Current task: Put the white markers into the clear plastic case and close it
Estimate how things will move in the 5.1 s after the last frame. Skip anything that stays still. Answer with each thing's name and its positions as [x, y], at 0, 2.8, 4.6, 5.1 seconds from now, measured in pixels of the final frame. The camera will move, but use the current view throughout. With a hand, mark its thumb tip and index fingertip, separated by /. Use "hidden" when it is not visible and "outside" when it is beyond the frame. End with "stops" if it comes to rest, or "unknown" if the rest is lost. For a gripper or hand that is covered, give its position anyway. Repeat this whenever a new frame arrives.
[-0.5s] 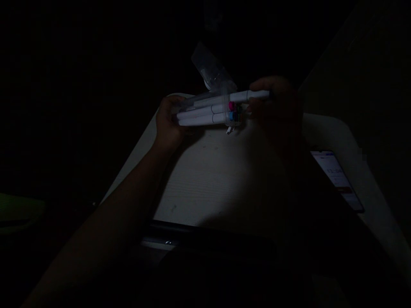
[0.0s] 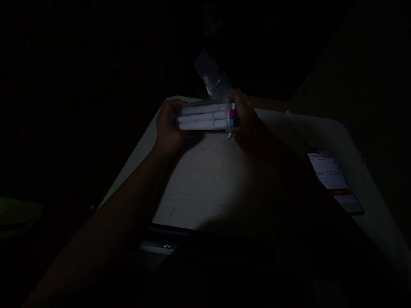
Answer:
clear plastic marker case with hinged lid: [205, 115] [206, 114] [234, 112] [233, 116]
white marker with light blue cap: [205, 125] [205, 123] [221, 118] [217, 121]
left hand: [204, 134]/[184, 108] [204, 130]/[183, 107] [218, 152]/[213, 122] [227, 156]/[223, 133]
right hand: [228, 129]/[224, 91] [285, 77]/[301, 49] unknown

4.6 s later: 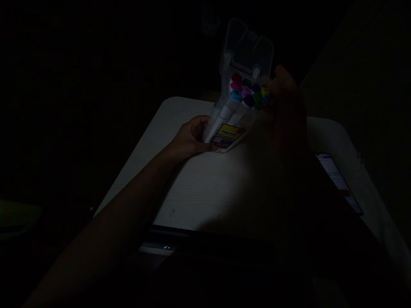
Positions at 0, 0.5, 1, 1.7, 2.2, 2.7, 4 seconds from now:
clear plastic marker case with hinged lid: [235, 113] [234, 117] [235, 117] [233, 108] [229, 106] stops
white marker with light blue cap: [222, 119] [218, 123] [221, 122] [217, 118] stops
left hand: [220, 153]/[214, 123] [228, 157]/[224, 134] [230, 158]/[227, 135] [227, 154]/[224, 128] [227, 152]/[223, 128] [227, 153]/[222, 127] [228, 155]/[223, 128]

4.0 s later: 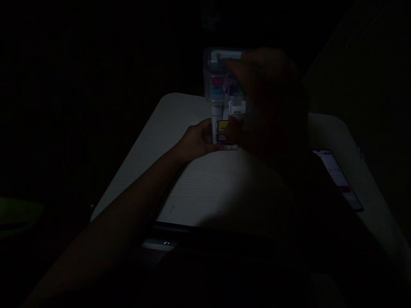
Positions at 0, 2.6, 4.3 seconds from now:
clear plastic marker case with hinged lid: [229, 103] [235, 110] [237, 109]
left hand: [229, 153]/[224, 126] [193, 124]/[180, 105] [227, 148]/[223, 123]
right hand: [236, 120]/[223, 64] [249, 137]/[257, 127] unknown

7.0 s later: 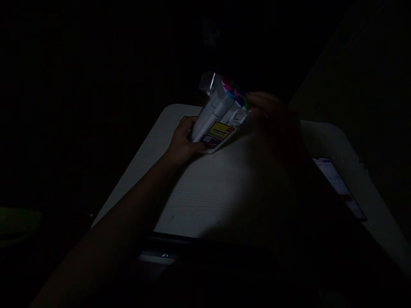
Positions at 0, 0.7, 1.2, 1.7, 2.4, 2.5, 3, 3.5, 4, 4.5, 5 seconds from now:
clear plastic marker case with hinged lid: [220, 117] [218, 131] [220, 132] [218, 132] [211, 132] [210, 129] [209, 127] [209, 126] [210, 126] [209, 126] [212, 129]
white marker with green cap: hidden hidden hidden [267, 125] [255, 132] [259, 130] [262, 131] hidden hidden hidden hidden
white marker with light blue cap: [214, 118] [216, 140] [217, 140] [215, 139] [210, 138] [209, 135] [209, 134] [209, 133] [210, 133] [209, 131] [213, 135]
left hand: [211, 145]/[203, 123] [213, 150]/[203, 127] [212, 149]/[203, 127] [211, 150]/[202, 125] [206, 149]/[192, 123] [205, 148]/[190, 122] [206, 147]/[190, 120] [206, 147]/[189, 119] [207, 147]/[190, 120] [206, 146]/[189, 118] [208, 149]/[193, 120]
right hand: [253, 110]/[241, 101] [248, 129]/[243, 134] [245, 131]/[242, 134] [270, 121]/[266, 117] [267, 133]/[261, 132] [277, 132]/[270, 131] [276, 139]/[273, 136] [242, 125]/[233, 122] [239, 127]/[230, 125] [266, 115]/[254, 116] [248, 131]/[239, 127]

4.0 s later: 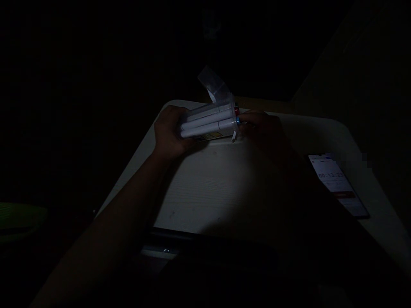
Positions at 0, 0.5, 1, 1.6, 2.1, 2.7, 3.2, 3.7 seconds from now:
white marker with light blue cap: [209, 128] [208, 127] [212, 130] [254, 126] [243, 122] [252, 133] [256, 137] [259, 141]
left hand: [206, 142]/[189, 115] [205, 142]/[188, 113] [207, 145]/[191, 115] [208, 144]/[190, 116] [204, 142]/[181, 111] [204, 141]/[182, 112] [207, 145]/[189, 113] [206, 144]/[191, 115]
right hand: [238, 122]/[229, 121] [266, 109]/[254, 110] [248, 126]/[239, 122] [264, 126]/[252, 122] [252, 142]/[251, 141] [259, 143]/[257, 143] [242, 122]/[231, 117] [249, 121]/[238, 117]

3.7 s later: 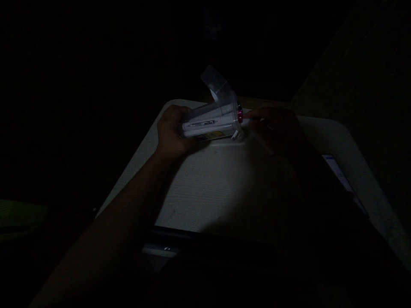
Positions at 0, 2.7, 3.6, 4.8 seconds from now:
right hand: [251, 120]/[240, 117] [262, 135]/[261, 135] [240, 126]/[238, 119] [259, 121]/[238, 122]

